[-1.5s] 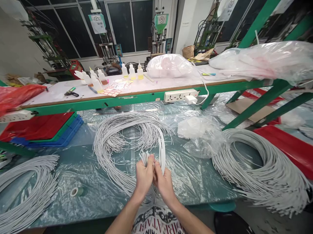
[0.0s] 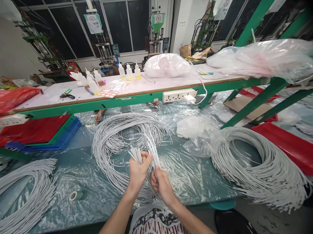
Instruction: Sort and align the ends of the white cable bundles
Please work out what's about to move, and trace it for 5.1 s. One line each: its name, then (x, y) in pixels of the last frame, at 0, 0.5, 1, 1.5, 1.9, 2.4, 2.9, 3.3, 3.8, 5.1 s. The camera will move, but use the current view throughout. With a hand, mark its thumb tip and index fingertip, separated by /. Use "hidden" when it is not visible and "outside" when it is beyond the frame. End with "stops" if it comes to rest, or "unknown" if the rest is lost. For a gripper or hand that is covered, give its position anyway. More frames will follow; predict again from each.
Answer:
thick bundle of white cables: (142, 174) (141, 175) (140, 175) (143, 174) (145, 173) (142, 176) (143, 174) (139, 176) (138, 177) (147, 171)
thin bunch of white cables: (156, 162) (155, 163) (158, 162) (157, 161) (160, 163) (165, 160) (158, 164) (154, 166) (153, 166) (163, 163)
left hand: (151, 153)/(147, 158) (150, 153)/(148, 155) (146, 153)/(143, 156) (148, 153)/(146, 161) (148, 154)/(150, 168) (131, 148)/(134, 162) (155, 153)/(152, 157) (146, 148)/(145, 153) (145, 148)/(143, 152) (146, 153)/(152, 163)
right hand: (157, 166)/(155, 180) (156, 168)/(155, 182) (157, 161)/(154, 175) (155, 162)/(156, 176) (156, 166)/(153, 177) (164, 157)/(161, 170) (156, 167)/(156, 181) (152, 170)/(153, 184) (151, 170)/(152, 185) (161, 162)/(158, 174)

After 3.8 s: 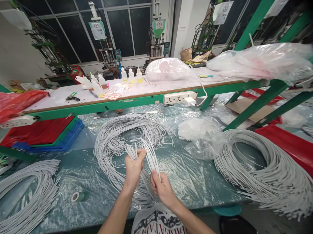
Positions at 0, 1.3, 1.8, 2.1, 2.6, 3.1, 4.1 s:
thick bundle of white cables: (140, 177) (148, 171) (145, 172) (146, 173) (147, 172) (143, 170) (144, 174)
thin bunch of white cables: (154, 166) (164, 164) (159, 164) (160, 166) (160, 166) (162, 162) (158, 164)
left hand: (146, 149)/(144, 153) (148, 153)/(153, 164) (151, 148)/(152, 152) (151, 150)/(153, 157) (145, 151)/(148, 161) (132, 148)/(137, 155) (153, 152)/(151, 155)
right hand: (153, 170)/(154, 185) (163, 163)/(159, 175) (157, 167)/(156, 180) (159, 166)/(156, 177) (157, 165)/(154, 177) (158, 160)/(152, 169) (156, 166)/(151, 179)

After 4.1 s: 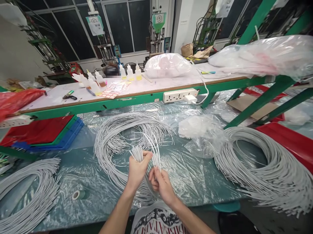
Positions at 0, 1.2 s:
right hand: (155, 166)/(151, 179) (156, 162)/(153, 172)

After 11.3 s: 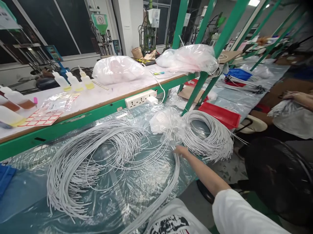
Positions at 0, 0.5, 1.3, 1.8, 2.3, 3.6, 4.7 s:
thick bundle of white cables: (142, 220) (140, 231) stops
thin bunch of white cables: (154, 158) (158, 150) (141, 159) (115, 192) (105, 189) (145, 182) (141, 181)
right hand: (173, 145)/(175, 147) (168, 126)/(171, 127) (141, 165)/(140, 168) (146, 159)/(152, 164) (143, 152)/(142, 148) (143, 180)/(141, 189) (138, 185)/(138, 200)

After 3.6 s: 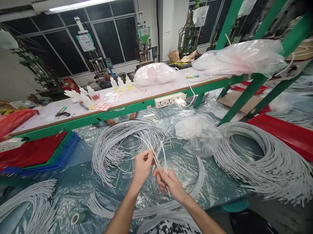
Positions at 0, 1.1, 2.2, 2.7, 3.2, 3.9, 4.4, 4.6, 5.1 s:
thin bunch of white cables: (161, 173) (157, 170) (154, 167) (153, 167) (153, 168) (156, 171) (159, 170) (160, 170) (156, 165)
left hand: (154, 149)/(156, 157) (148, 150)/(153, 155) (147, 151)/(149, 157) (144, 151)/(147, 156) (150, 157)/(151, 155) (148, 163)/(153, 158) (158, 164)/(163, 167) (159, 165)/(164, 170) (153, 158)/(157, 161)
right hand: (159, 168)/(156, 177) (155, 170)/(152, 184) (153, 169)/(152, 179) (153, 169)/(151, 177) (152, 165)/(154, 172) (159, 156)/(158, 165) (160, 155)/(158, 164) (161, 154)/(155, 159) (154, 154)/(147, 155)

